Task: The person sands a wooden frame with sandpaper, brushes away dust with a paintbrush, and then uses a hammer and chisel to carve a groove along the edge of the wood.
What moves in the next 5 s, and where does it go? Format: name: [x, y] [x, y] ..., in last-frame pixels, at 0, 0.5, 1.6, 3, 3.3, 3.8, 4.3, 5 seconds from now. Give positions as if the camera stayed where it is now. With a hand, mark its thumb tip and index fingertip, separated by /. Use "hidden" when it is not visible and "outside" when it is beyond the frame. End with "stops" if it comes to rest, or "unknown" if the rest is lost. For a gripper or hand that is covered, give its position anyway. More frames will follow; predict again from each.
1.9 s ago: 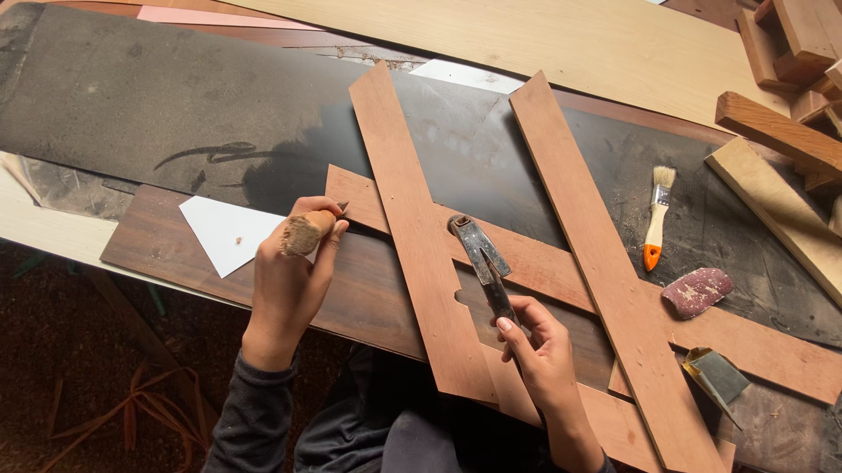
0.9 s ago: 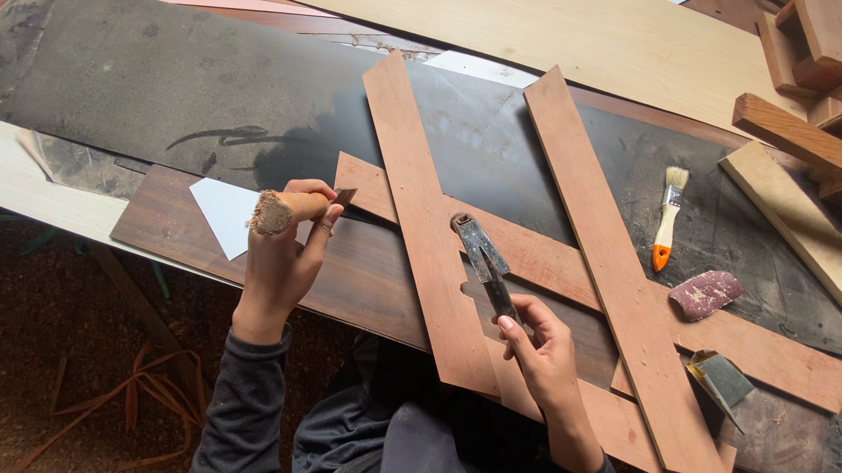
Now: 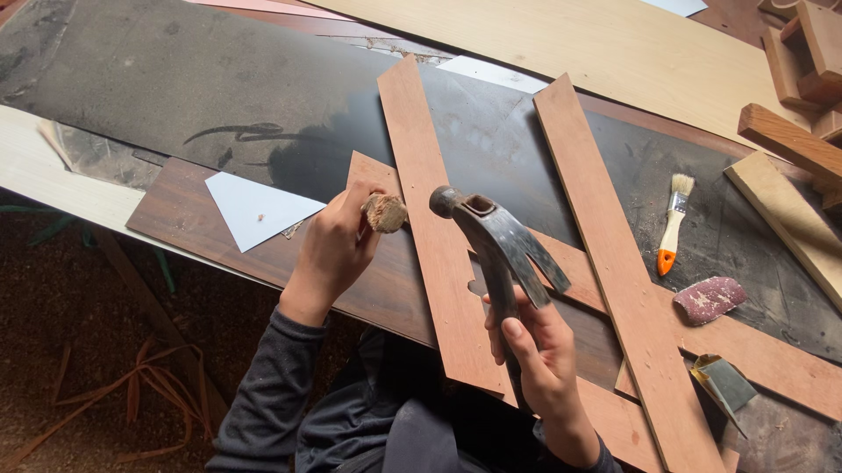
claw hammer with black handle: [496, 260] [494, 279] [558, 268] [514, 243] [512, 248] [510, 250] [501, 256] [496, 272]
wood-handled chisel: [382, 213] [387, 200] [401, 193] [319, 163] [339, 159] [341, 171] [359, 198] [416, 274]
left hand: [381, 210]/[379, 193] [388, 206]/[384, 187] [394, 204]/[388, 186] [353, 170]/[341, 159] [370, 182]/[356, 171] [370, 187]/[351, 180] [383, 206]/[368, 186] [417, 262]/[415, 241]
right hand: [510, 323]/[493, 300] [508, 335]/[491, 298] [551, 334]/[521, 297] [528, 306]/[515, 283] [525, 306]/[513, 287] [521, 306]/[509, 292] [512, 310]/[502, 298] [508, 326]/[498, 313]

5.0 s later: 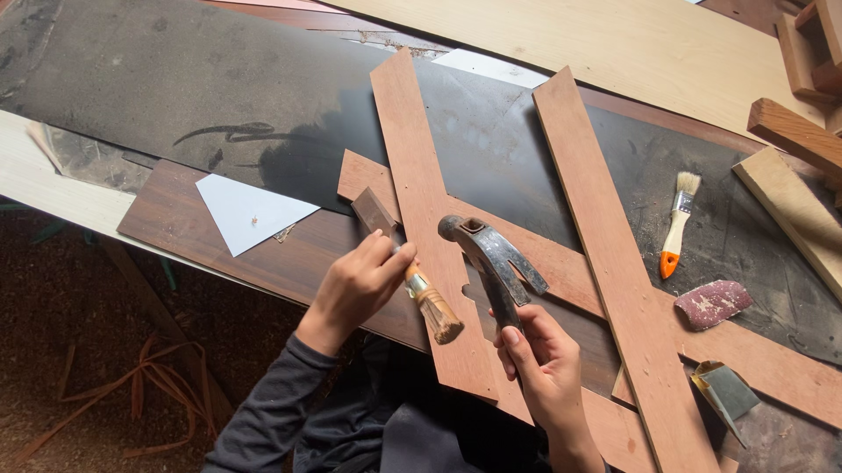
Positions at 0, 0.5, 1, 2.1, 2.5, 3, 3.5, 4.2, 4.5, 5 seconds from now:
claw hammer with black handle: [495, 273] [497, 273] [537, 268] [535, 262] [533, 268] [547, 267] [544, 258] [511, 255] stops
wood-handled chisel: [413, 276] [419, 254] [414, 213] [413, 206] [412, 207] [415, 205] [413, 204] [350, 172] [302, 167] [328, 185]
left hand: [415, 264]/[412, 243] [417, 247]/[413, 230] [412, 216]/[408, 196] [407, 209]/[402, 195] [410, 212]/[405, 194] [411, 211]/[405, 196] [405, 206]/[401, 191] [374, 183]/[352, 166] [339, 177]/[316, 164] [363, 188]/[346, 171]
right hand: [507, 329]/[497, 316] [509, 328]/[498, 316] [538, 331]/[517, 311] [539, 323]/[518, 308] [532, 326]/[512, 314] [555, 331]/[528, 313] [551, 316]/[526, 302] [517, 308]/[500, 299] stops

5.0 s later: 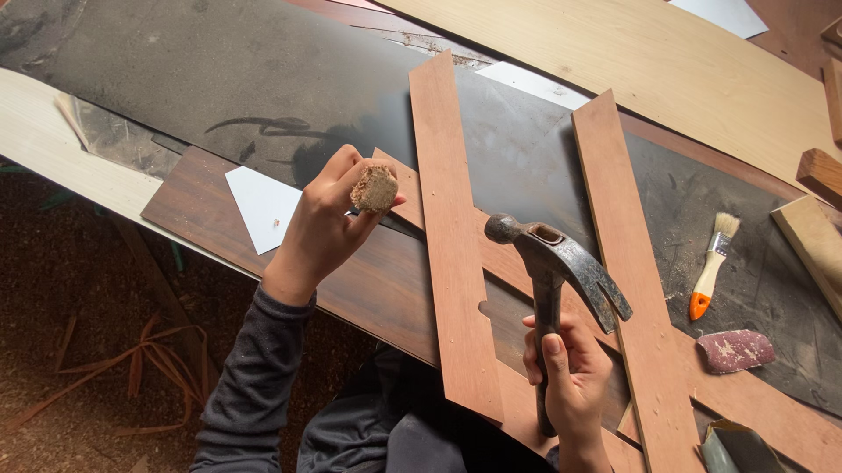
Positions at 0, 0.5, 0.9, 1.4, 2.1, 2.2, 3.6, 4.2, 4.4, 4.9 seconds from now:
claw hammer with black handle: [547, 281] [550, 279] [547, 278] [552, 274] [745, 339] [558, 256] [572, 274] [606, 239] [629, 227] [661, 202]
wood-handled chisel: [370, 193] [394, 189] [403, 189] [435, 190] [442, 193] [437, 190] [445, 143] [457, 154] stops
left hand: [405, 200]/[389, 181] [409, 194]/[400, 175] [416, 194]/[417, 174] [440, 204]/[434, 179] [442, 209]/[437, 185] [439, 205]/[435, 180] [456, 166]/[441, 136] [464, 178]/[450, 151] stops
right hand: [548, 334]/[530, 324] [549, 333]/[531, 323] [549, 333]/[532, 322] [556, 331]/[538, 313] [644, 370]/[595, 328] [564, 326]/[541, 313] [576, 332]/[555, 321] [608, 309]/[581, 292] [627, 297]/[594, 283] [662, 268]/[611, 260]

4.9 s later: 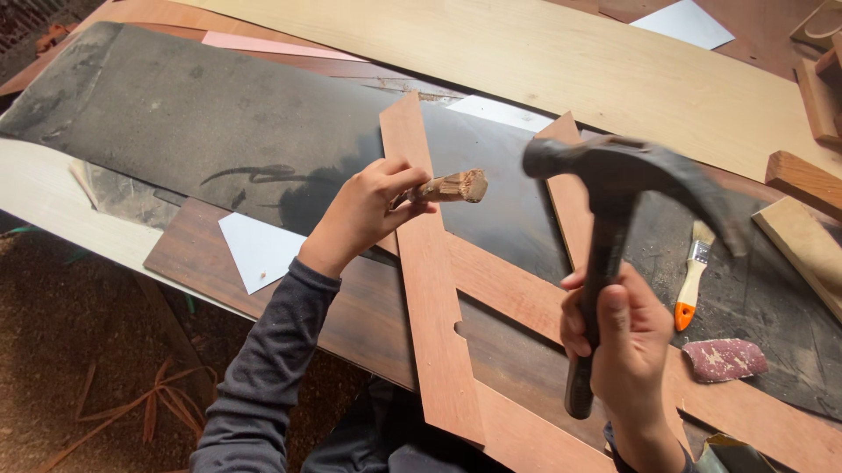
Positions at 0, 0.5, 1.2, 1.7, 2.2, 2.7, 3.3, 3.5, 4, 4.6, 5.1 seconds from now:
claw hammer with black handle: [610, 223] [553, 224] [591, 210] [536, 225] [585, 223] [556, 222] [552, 208] [695, 217] [545, 226] stops
wood-handled chisel: [428, 191] [429, 181] [427, 186] [423, 185] [422, 184] [420, 173] [421, 176] [421, 177] [404, 164] [377, 155] [404, 152]
left hand: [436, 209]/[421, 186] [433, 200]/[424, 178] [434, 204]/[423, 183] [433, 204]/[421, 185] [431, 202]/[418, 182] [431, 194]/[418, 177] [435, 198]/[417, 180] [433, 198]/[417, 180] [419, 186]/[401, 167] [398, 178]/[381, 155] [418, 180]/[400, 156]
right hand: [616, 289]/[574, 283] [568, 286]/[542, 284] [597, 276]/[562, 272] [554, 281]/[526, 281] [590, 277]/[553, 273] [569, 280]/[544, 281] [567, 270]/[537, 269] [654, 292]/[607, 268] [559, 287]/[538, 287] stops

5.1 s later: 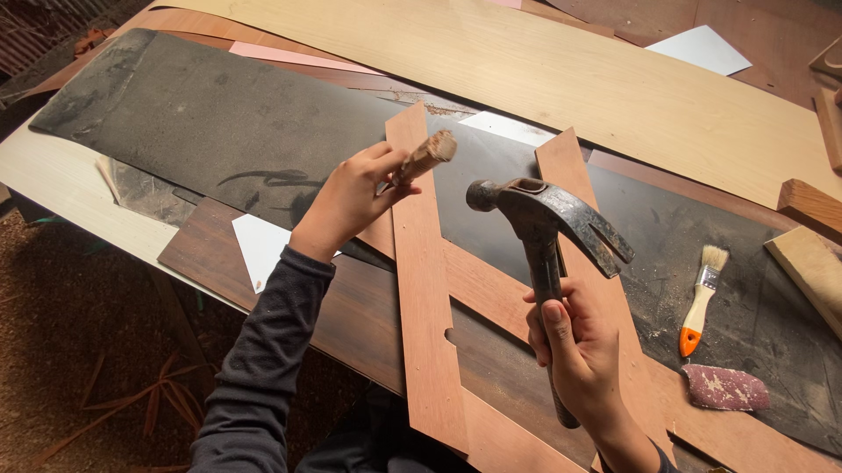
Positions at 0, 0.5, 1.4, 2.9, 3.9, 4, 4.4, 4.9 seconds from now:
claw hammer with black handle: [541, 244] [524, 190] [517, 198] [533, 199] [549, 199] [546, 200] [491, 208] [651, 199]
wood-handled chisel: [410, 166] [414, 169] [405, 164] [407, 171] [371, 160] [386, 158] [394, 161] [400, 164]
left hand: [423, 193]/[407, 169] [425, 193]/[409, 174] [418, 192]/[406, 167] [415, 195]/[400, 175] [391, 184]/[378, 153] [400, 184]/[387, 157] [408, 189]/[395, 161] [412, 190]/[397, 164]
right hand: [549, 305]/[530, 304] [537, 252]/[513, 256] [533, 259]/[513, 265] [544, 257]/[521, 262] [558, 267]/[534, 267] [554, 268]/[531, 268] [508, 260]/[491, 265] [575, 261]/[540, 249]

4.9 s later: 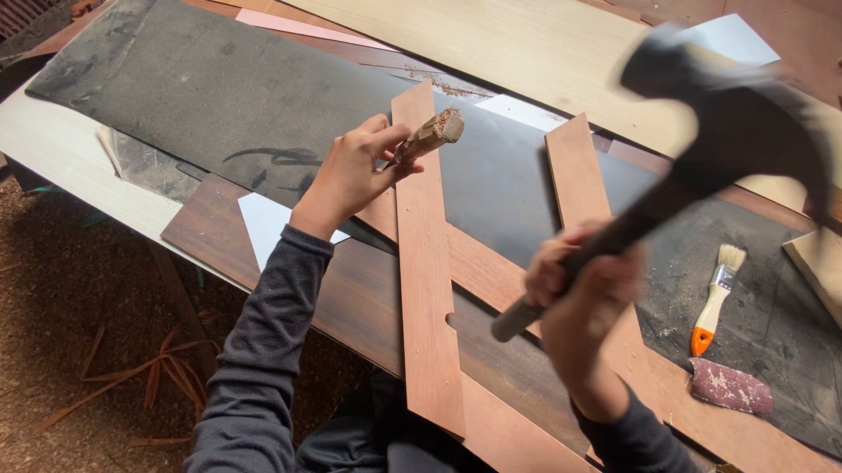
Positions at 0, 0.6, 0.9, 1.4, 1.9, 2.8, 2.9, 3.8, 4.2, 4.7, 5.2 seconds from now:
claw hammer with black handle: [684, 184] [529, 171] [610, 168] [541, 179] [562, 186] [553, 203] [553, 203] [531, 198] [522, 195] [521, 203] [559, 264]
wood-handled chisel: [414, 145] [413, 143] [416, 143] [402, 135] [319, 105] [339, 103] [345, 96] [360, 106] [361, 108] [328, 114] [311, 133]
left hand: [426, 172]/[412, 144] [423, 165]/[407, 144] [424, 168]/[408, 144] [413, 161]/[397, 137] [332, 108]/[330, 82] [351, 101]/[350, 69] [358, 94]/[356, 64] [379, 110]/[381, 86] [377, 115]/[384, 92] [372, 105]/[346, 118] [358, 118]/[330, 135]
right hand: [600, 246]/[561, 233] [544, 237]/[520, 241] [563, 241]/[534, 229] [552, 241]/[528, 249] [570, 251]/[547, 255] [566, 262]/[544, 266] [565, 262]/[544, 266] [545, 255]/[524, 261] [536, 254]/[515, 258] [538, 259]/[518, 262] [565, 305]/[562, 299]

